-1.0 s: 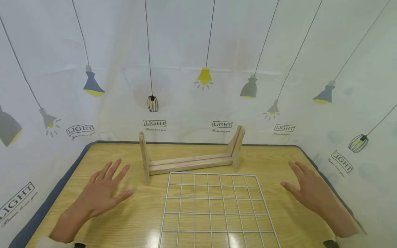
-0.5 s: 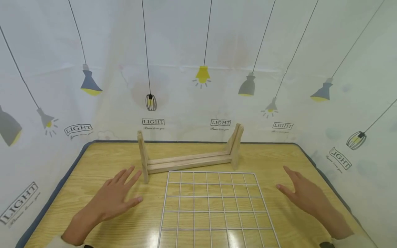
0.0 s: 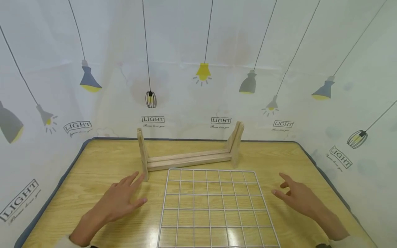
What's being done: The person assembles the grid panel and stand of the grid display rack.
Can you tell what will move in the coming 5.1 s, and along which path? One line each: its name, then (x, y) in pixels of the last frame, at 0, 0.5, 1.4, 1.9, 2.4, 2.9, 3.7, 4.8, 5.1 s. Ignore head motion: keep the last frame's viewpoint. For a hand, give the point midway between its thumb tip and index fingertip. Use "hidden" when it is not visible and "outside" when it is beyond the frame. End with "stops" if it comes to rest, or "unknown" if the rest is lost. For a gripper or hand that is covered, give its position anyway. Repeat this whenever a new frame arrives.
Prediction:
white wire grid panel: (215, 205) (215, 205) (216, 205) (216, 204) (219, 196) (216, 187) (212, 179) (215, 164) (215, 162)
left hand: (149, 183) (157, 187) (167, 202) (167, 204) (169, 194) (166, 176) (162, 160) (160, 153) (161, 151)
right hand: (272, 180) (269, 195) (262, 205) (263, 208) (268, 197) (266, 179) (264, 162) (236, 157) (216, 165)

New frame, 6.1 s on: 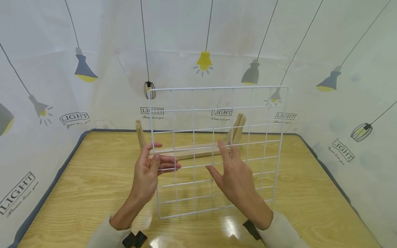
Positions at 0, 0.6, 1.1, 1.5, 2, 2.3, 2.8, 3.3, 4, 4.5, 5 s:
white wire grid panel: (221, 154) (223, 153) (223, 153) (223, 152) (225, 151) (228, 147) (230, 142) (232, 134) (231, 120) (231, 110) (229, 99)
wooden rack stand: (190, 152) (190, 152) (190, 152) (190, 152) (190, 152) (190, 152) (190, 152) (190, 153) (191, 154) (197, 160) (199, 163)
left hand: (165, 148) (167, 147) (167, 146) (167, 146) (165, 144) (148, 140) (144, 142) (150, 146) (151, 148) (155, 150) (157, 153)
right hand: (212, 153) (216, 153) (216, 153) (216, 153) (219, 151) (222, 148) (224, 144) (225, 139) (222, 127) (219, 118) (216, 108)

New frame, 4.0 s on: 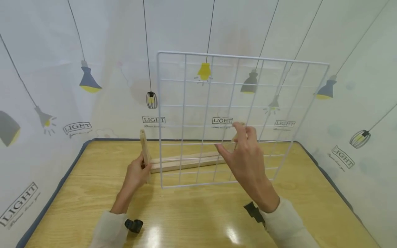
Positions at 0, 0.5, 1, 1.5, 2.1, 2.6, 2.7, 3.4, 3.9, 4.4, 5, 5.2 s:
white wire grid panel: (232, 127) (231, 117) (230, 107) (231, 95) (233, 82) (234, 77) (234, 77) (230, 76) (228, 78) (227, 81) (224, 85) (224, 86)
wooden rack stand: (193, 161) (199, 167) (201, 170) stops
left hand: (152, 156) (157, 158) (159, 161) (160, 162) stops
right hand: (223, 135) (220, 126) (218, 116) (216, 106) (218, 95) (217, 90) (217, 89) (212, 88) (212, 90) (212, 92) (211, 96) (211, 98)

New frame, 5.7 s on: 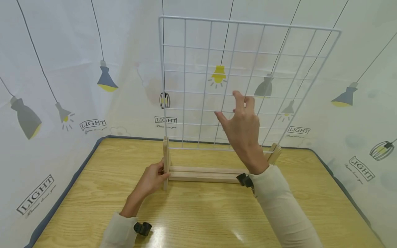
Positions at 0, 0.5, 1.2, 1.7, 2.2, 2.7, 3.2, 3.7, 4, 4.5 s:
white wire grid panel: (237, 93) (237, 95) (237, 95) (238, 96) (237, 96) (237, 97) (238, 97) (237, 99) (236, 102) (236, 106)
right hand: (224, 103) (223, 105) (223, 106) (225, 106) (231, 105) (301, 94) (296, 96) (295, 97) (295, 100) (293, 104)

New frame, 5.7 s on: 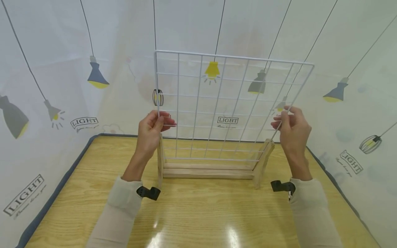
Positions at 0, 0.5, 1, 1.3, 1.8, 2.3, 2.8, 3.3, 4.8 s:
white wire grid panel: (226, 114) (226, 118) (225, 121) (224, 123) (224, 125) (223, 128) stops
left hand: (169, 116) (169, 119) (168, 123) (169, 125) (169, 127) (169, 130) stops
right hand: (279, 110) (277, 113) (276, 116) (275, 118) (274, 120) (272, 123) (271, 126) (270, 128) (269, 130)

